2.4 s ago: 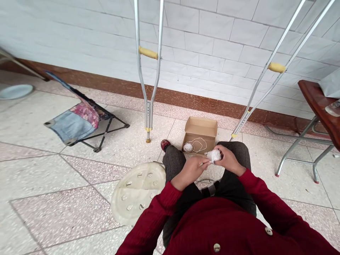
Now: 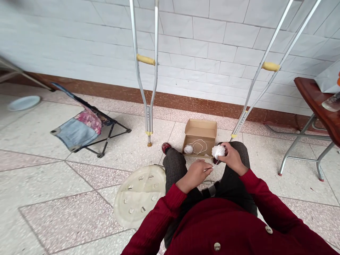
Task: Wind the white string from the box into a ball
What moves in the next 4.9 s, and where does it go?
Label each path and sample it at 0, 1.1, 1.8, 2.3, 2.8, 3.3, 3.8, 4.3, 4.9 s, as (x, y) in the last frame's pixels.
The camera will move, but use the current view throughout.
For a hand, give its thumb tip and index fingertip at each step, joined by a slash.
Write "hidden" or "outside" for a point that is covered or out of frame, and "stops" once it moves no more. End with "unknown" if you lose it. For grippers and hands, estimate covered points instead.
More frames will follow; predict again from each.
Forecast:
white string ball: (219, 151) (219, 138) (216, 145) (215, 174) (214, 162) (218, 153) (214, 173) (215, 156) (217, 148)
left hand: (213, 169)/(211, 175) (211, 169)/(209, 177) (215, 169)/(212, 180) (212, 159)/(211, 166) (212, 169)/(210, 175) (211, 171)/(209, 180) (208, 161)/(210, 165) (210, 172)/(209, 178) (210, 174)/(209, 184)
right hand: (218, 157)/(220, 148) (219, 145)/(220, 136) (220, 148)/(220, 139) (219, 179)/(213, 167) (217, 165)/(218, 156) (220, 154)/(220, 146) (218, 179)/(212, 165) (215, 161)/(217, 151) (221, 149)/(218, 140)

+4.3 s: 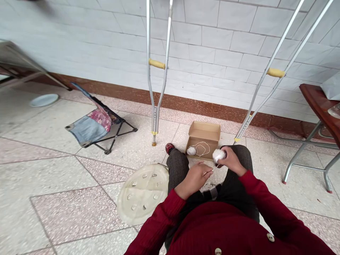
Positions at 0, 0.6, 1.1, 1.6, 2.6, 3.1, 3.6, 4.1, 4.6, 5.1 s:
white string ball: (219, 155) (222, 146) (215, 146) (199, 148) stops
small white string bundle: hidden hidden hidden (200, 157) (209, 162) (219, 160) (218, 157) (220, 150) (215, 150) (214, 157)
left hand: (213, 171)/(211, 177) (212, 174)/(211, 184) (190, 152)/(192, 161) (202, 156)/(204, 160) (206, 149)/(208, 152) (216, 159)/(220, 156) (202, 140)/(203, 145) (210, 164)/(209, 170) (207, 170)/(207, 177) (211, 162)/(212, 169)
right hand: (218, 161)/(220, 152) (224, 150)/(222, 141) (216, 149)/(216, 142) (215, 148)/(214, 142) (212, 169)/(208, 170) (218, 159)/(215, 161) (220, 162)/(217, 163) (221, 150)/(217, 145) (215, 151)/(212, 146) (217, 160)/(210, 151)

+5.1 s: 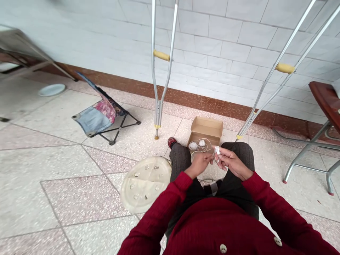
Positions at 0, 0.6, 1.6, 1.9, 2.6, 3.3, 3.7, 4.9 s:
small white string bundle: (217, 152) (218, 153) (212, 168) (216, 157) (210, 174) (216, 156) (213, 175) (221, 150)
left hand: (213, 157)/(213, 164) (215, 168)/(213, 175) (209, 161)/(208, 169) (211, 169)/(209, 177) (208, 162)/(207, 167) (212, 164)/(209, 172) (209, 160)/(207, 167) (219, 173)/(216, 180)
right hand: (219, 155)/(213, 146) (220, 160)/(215, 147) (219, 183)/(207, 169) (215, 173)/(211, 157) (219, 197)/(206, 174) (222, 177)/(213, 151) (222, 195)/(207, 172) (221, 170)/(216, 148)

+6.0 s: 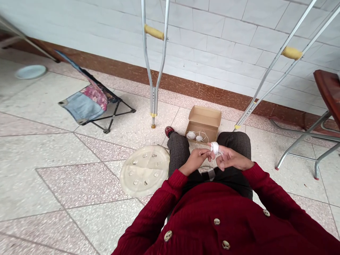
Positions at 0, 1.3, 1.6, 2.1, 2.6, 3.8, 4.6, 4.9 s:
small white string bundle: (215, 147) (212, 149) (210, 151) (216, 143) (214, 136) (210, 157) (208, 163) (215, 142)
left hand: (212, 152)/(211, 161) (208, 150)/(215, 147) (208, 149)/(213, 153) (199, 147)/(199, 154) (212, 151)/(211, 158) (206, 153)/(205, 158) (205, 148)/(204, 155) (214, 160)/(210, 168)
right hand: (221, 167)/(209, 147) (216, 149)/(211, 153) (214, 150)/(210, 153) (221, 141)/(221, 142) (218, 138)/(217, 138) (207, 158)/(207, 159) (211, 165)/(210, 163) (215, 145)/(217, 145)

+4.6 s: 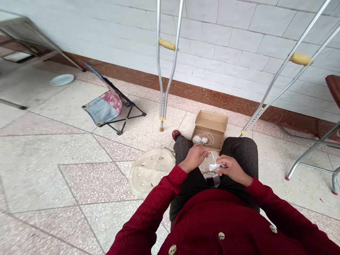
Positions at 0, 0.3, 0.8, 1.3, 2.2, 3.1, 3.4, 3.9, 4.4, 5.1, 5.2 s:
small white string bundle: (214, 167) (221, 147) (223, 147) (224, 143) (220, 157) (216, 155) (222, 145) (217, 156) (217, 157) (222, 145) (222, 142)
left hand: (211, 152)/(210, 158) (220, 164)/(216, 172) (222, 164)/(217, 171) (221, 166)/(217, 174) (216, 155)/(216, 163) (215, 150)/(215, 155) (217, 152)/(215, 161) (218, 150)/(217, 156) (217, 152)/(218, 159) (223, 158)/(220, 168) (223, 163)/(218, 172)
right hand: (216, 169)/(216, 167) (221, 149)/(223, 150) (223, 150)/(225, 150) (225, 146)/(227, 147) (222, 161)/(223, 158) (218, 158)/(219, 158) (223, 147)/(224, 145) (219, 161)/(219, 159) (218, 161)/(217, 153) (223, 148)/(223, 142) (223, 146)/(223, 141)

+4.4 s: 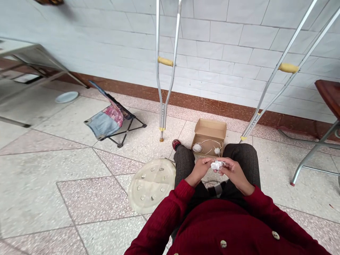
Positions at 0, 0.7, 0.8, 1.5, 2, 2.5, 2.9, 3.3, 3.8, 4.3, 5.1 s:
small white string bundle: (217, 165) (221, 153) (221, 150) (221, 152) (219, 157) (217, 162) (213, 174) (214, 176) (221, 167) (222, 165) (221, 174)
left hand: (217, 160)/(218, 168) (223, 166)/(221, 177) (224, 171)/(220, 181) (219, 176)/(215, 184) (220, 173)/(216, 182) (218, 168)/(215, 179) (211, 165)/(208, 174) (214, 170)/(211, 178) (217, 172)/(213, 180) (219, 172)/(216, 181) (217, 170)/(216, 179)
right hand: (218, 169)/(217, 161) (222, 156)/(222, 150) (222, 154)/(223, 149) (221, 156)/(222, 151) (220, 161)/(220, 157) (217, 166)/(219, 162) (214, 179)/(215, 172) (215, 176)/(217, 170) (220, 171)/(221, 167) (223, 169)/(224, 166) (221, 176)/(222, 171)

